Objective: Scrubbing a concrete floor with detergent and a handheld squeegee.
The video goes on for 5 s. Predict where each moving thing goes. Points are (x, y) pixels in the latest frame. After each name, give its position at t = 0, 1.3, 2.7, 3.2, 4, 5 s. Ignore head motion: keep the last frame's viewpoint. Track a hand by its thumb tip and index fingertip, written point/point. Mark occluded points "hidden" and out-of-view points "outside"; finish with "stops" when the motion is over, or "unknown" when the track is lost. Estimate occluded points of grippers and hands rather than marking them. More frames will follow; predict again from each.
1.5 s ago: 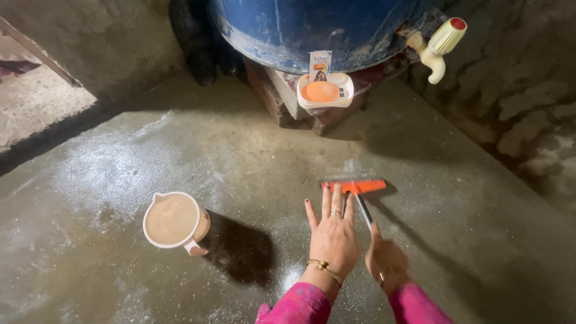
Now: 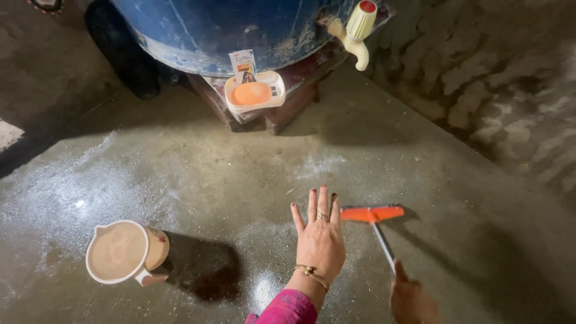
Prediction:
orange squeegee with metal handle: (373, 220) (419, 177) (311, 180) (289, 205) (227, 281) (253, 323)
left hand: (331, 228)/(332, 195) (328, 228)/(337, 189) (279, 236)/(275, 199) (211, 282)/(202, 240) outside outside
right hand: (391, 281)/(400, 258) (475, 225)/(464, 205) (372, 184)/(353, 179) (354, 193)/(332, 194) (286, 242)/(265, 249) (323, 312)/(299, 304)

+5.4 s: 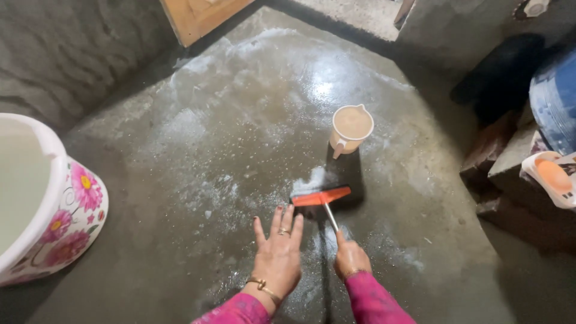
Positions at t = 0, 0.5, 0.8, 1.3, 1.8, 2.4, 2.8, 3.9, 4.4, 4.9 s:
orange squeegee with metal handle: (324, 201) (305, 181) (299, 234) (269, 217) (239, 194) (216, 181) (246, 175) (320, 217) (340, 265) (351, 277)
left hand: (286, 250)/(295, 216) (267, 244)/(272, 212) (247, 238)/(251, 205) (229, 235)/(227, 205) (222, 237)/(219, 207) (208, 233)/(202, 206) (238, 231)/(233, 206) (277, 246)/(279, 215) (283, 248)/(290, 219) (295, 255)/(307, 228)
right hand: (346, 250)/(340, 231) (332, 221)/(325, 203) (337, 282)/(325, 261) (294, 266)/(290, 246) (261, 239)/(259, 219) (237, 222)/(237, 205) (265, 216)/(266, 197) (342, 273)/(341, 247) outside/(362, 297) outside

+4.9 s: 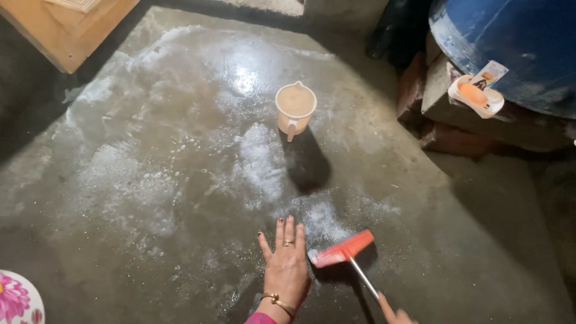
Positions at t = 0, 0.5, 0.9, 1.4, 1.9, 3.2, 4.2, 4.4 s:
orange squeegee with metal handle: (347, 254) (350, 245) (365, 212) (377, 227) (403, 248) (317, 213) (263, 236) (220, 234)
left hand: (294, 258)/(298, 225) (295, 262)/(304, 228) (321, 271)/(334, 238) (329, 275)/(339, 240) (325, 273)/(338, 238) (276, 263)/(279, 226) (181, 301)/(175, 263) outside/(161, 288)
right hand: (389, 314)/(382, 290) (387, 314)/(381, 287) (390, 272)/(388, 246) (404, 285)/(402, 259) (431, 311)/(429, 284) (382, 217)/(357, 213) (330, 242)/(304, 233) (282, 242)/(261, 232)

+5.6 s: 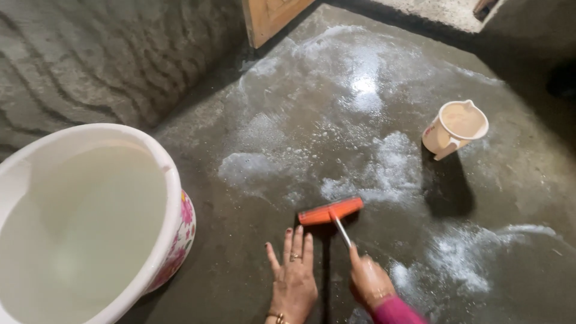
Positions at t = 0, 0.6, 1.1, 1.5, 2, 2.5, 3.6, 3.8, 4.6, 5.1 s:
orange squeegee with metal handle: (333, 216) (385, 243) (428, 262) (464, 267) (491, 256) (507, 238) (529, 181) (528, 227) (488, 192) (451, 197)
left hand: (303, 266)/(305, 234) (362, 258)/(372, 229) (408, 267)/(423, 241) (450, 282)/(467, 255) (499, 301)/(515, 272) (541, 295)/(557, 267) (558, 259)/(572, 234) (547, 256)/(561, 230) (495, 249)/(505, 221) (468, 243)/(476, 215)
right hand: (360, 268)/(355, 244) (406, 323)/(406, 294) outside/(448, 303) outside/(490, 307) (514, 322)/(509, 293) (520, 297)/(519, 272) (533, 230)/(536, 220) (553, 280)/(544, 270) (501, 235)/(496, 231) (477, 247)/(467, 230)

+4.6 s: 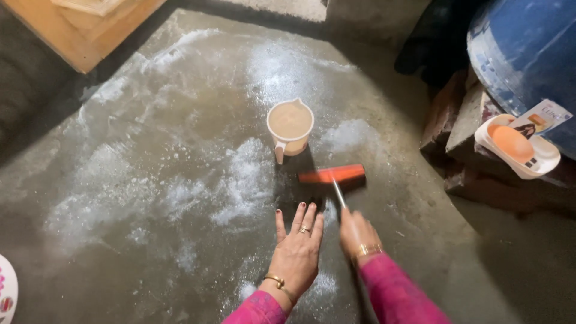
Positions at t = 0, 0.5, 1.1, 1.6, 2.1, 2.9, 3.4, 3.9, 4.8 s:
orange squeegee with metal handle: (334, 179) (300, 191) (259, 198) (218, 210) (182, 199) (155, 228) (123, 242) (94, 257) (93, 220)
left hand: (309, 245)/(318, 213) (284, 244)/(290, 214) (237, 227)/(236, 196) (189, 239)/(186, 208) (133, 255)/(131, 220) (87, 276)/(72, 244) (39, 305)/(24, 271) (38, 307)/(15, 271) (20, 300)/(4, 263)
right hand: (347, 220)/(346, 216) (324, 237)/(319, 221) (277, 239)/(278, 231) (241, 247)/(242, 237) (201, 223)/(207, 221) (178, 273)/(179, 251) (161, 280)/(156, 262) (127, 311)/(136, 292) (131, 239)/(129, 223)

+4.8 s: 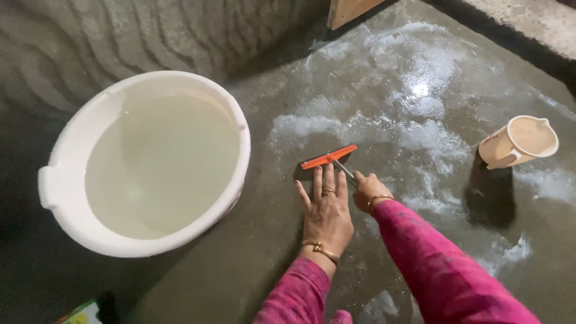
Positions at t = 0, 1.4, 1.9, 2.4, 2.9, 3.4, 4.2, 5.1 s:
orange squeegee with metal handle: (331, 160) (308, 141) (284, 136) (263, 119) (241, 98) (235, 85) (279, 94) (311, 124)
left hand: (339, 204)/(337, 171) (276, 145)/(275, 121) (268, 139)/(250, 114) (264, 145)/(247, 115) (264, 144)/(248, 114) (260, 142)/(247, 115) (267, 146)/(251, 119) (265, 147)/(248, 120)
right hand: (359, 189)/(356, 175) (342, 175)/(336, 162) (313, 167)/(309, 156) (288, 148)/(286, 139) (260, 123)/(260, 114) (253, 105)/(253, 103) (298, 120)/(297, 113) (334, 164)/(332, 149)

